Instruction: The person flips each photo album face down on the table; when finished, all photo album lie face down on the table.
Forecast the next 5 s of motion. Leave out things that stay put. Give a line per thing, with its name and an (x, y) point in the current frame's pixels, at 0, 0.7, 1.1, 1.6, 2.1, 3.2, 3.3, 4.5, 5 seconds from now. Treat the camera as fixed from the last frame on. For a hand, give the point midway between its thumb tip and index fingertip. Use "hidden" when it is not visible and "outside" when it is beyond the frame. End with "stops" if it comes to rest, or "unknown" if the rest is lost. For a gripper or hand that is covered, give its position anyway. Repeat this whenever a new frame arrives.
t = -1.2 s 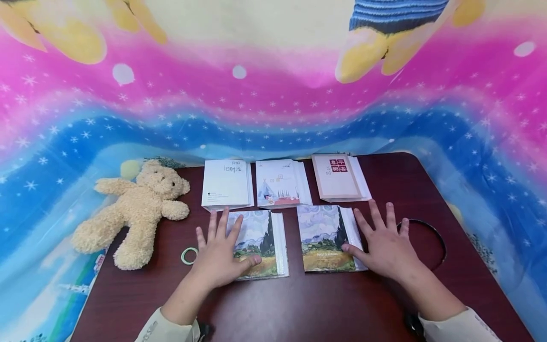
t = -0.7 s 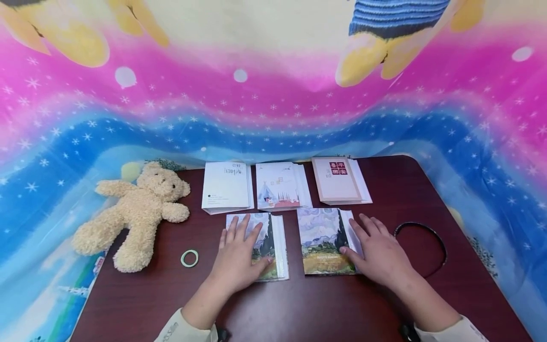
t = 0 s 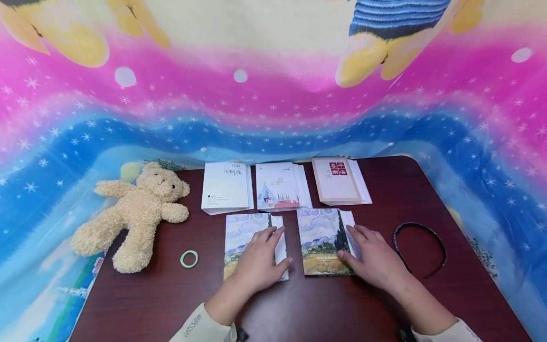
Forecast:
left hand: (290, 243) (302, 243) (305, 244) (308, 245) (311, 245) (315, 243) (316, 241) (325, 239) (327, 236)
right hand: (347, 239) (344, 240) (343, 242) (342, 244) (342, 246) (340, 245) (340, 244) (336, 244) (333, 243)

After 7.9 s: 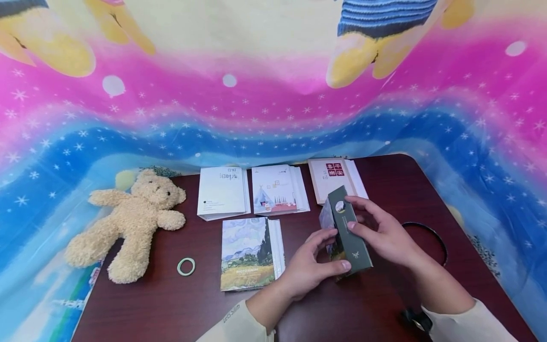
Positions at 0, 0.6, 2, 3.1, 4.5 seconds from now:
landscape painting photo album with green spine: (344, 234) (349, 236) (350, 242) stops
left hand: (347, 247) (347, 248) (331, 254) (331, 253) (327, 246)
right hand: (350, 212) (362, 212) (375, 221) (375, 228) (370, 226)

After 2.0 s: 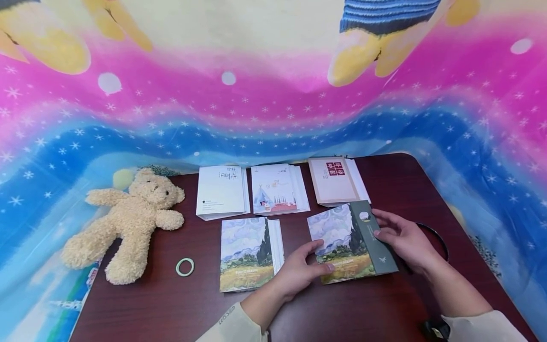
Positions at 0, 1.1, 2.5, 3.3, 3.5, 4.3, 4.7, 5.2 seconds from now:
left hand: (332, 254) (332, 254) (327, 247) (306, 241) (300, 240) (266, 238) (252, 240) (236, 243)
right hand: (376, 221) (376, 228) (371, 226) (343, 223) (337, 225) (315, 232) (306, 235) (286, 242)

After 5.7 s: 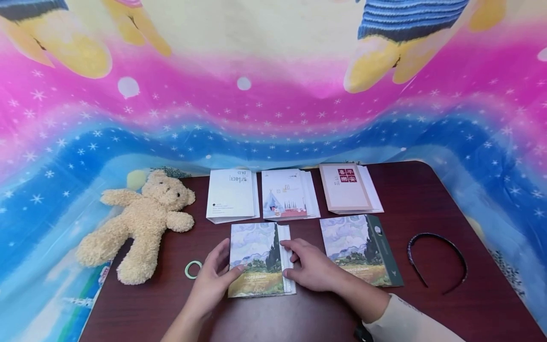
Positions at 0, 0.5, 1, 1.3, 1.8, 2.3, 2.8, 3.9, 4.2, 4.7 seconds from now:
left hand: (238, 252) (241, 260) (241, 258) (240, 256) (245, 257) (252, 261) (255, 262) (266, 264) (269, 264) (271, 262)
right hand: (284, 257) (283, 258) (283, 258) (283, 258) (282, 258) (282, 257) (280, 257) (268, 235) (267, 232) (267, 229)

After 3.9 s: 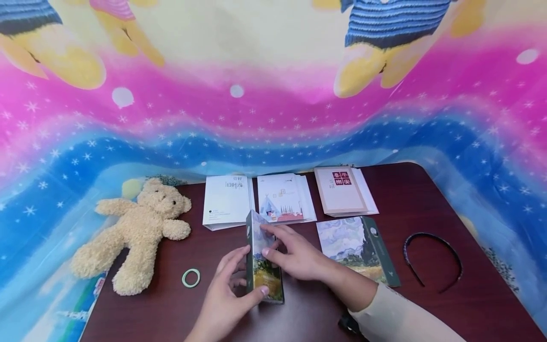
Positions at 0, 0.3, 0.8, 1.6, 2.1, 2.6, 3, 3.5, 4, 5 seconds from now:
landscape painting photo album with green spine: (265, 258) (264, 258) (261, 257) (265, 256) (272, 253) (282, 252) (285, 253) (285, 257) (284, 259) (280, 265)
left hand: (263, 268) (266, 268) (268, 266) (271, 263) (276, 264) (282, 265) (284, 266) (285, 268) (276, 266) (262, 267)
right hand: (264, 239) (263, 235) (263, 233) (270, 231) (277, 234) (288, 233) (297, 233) (300, 237) (304, 240) (304, 249)

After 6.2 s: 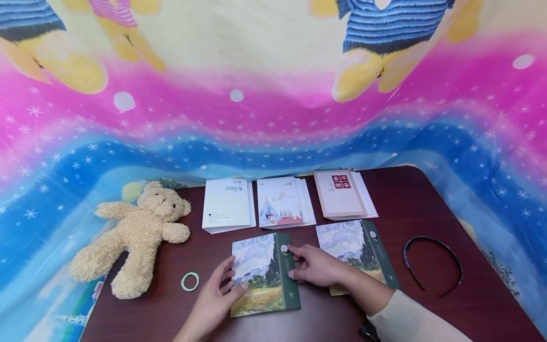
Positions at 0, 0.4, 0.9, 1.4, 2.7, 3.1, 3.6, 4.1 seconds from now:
left hand: (244, 271) (243, 270) (239, 266) (233, 257) (212, 237) (210, 230) (208, 223) (210, 221)
right hand: (291, 260) (289, 260) (287, 258) (282, 251) (259, 225) (254, 219) (247, 215) (242, 219)

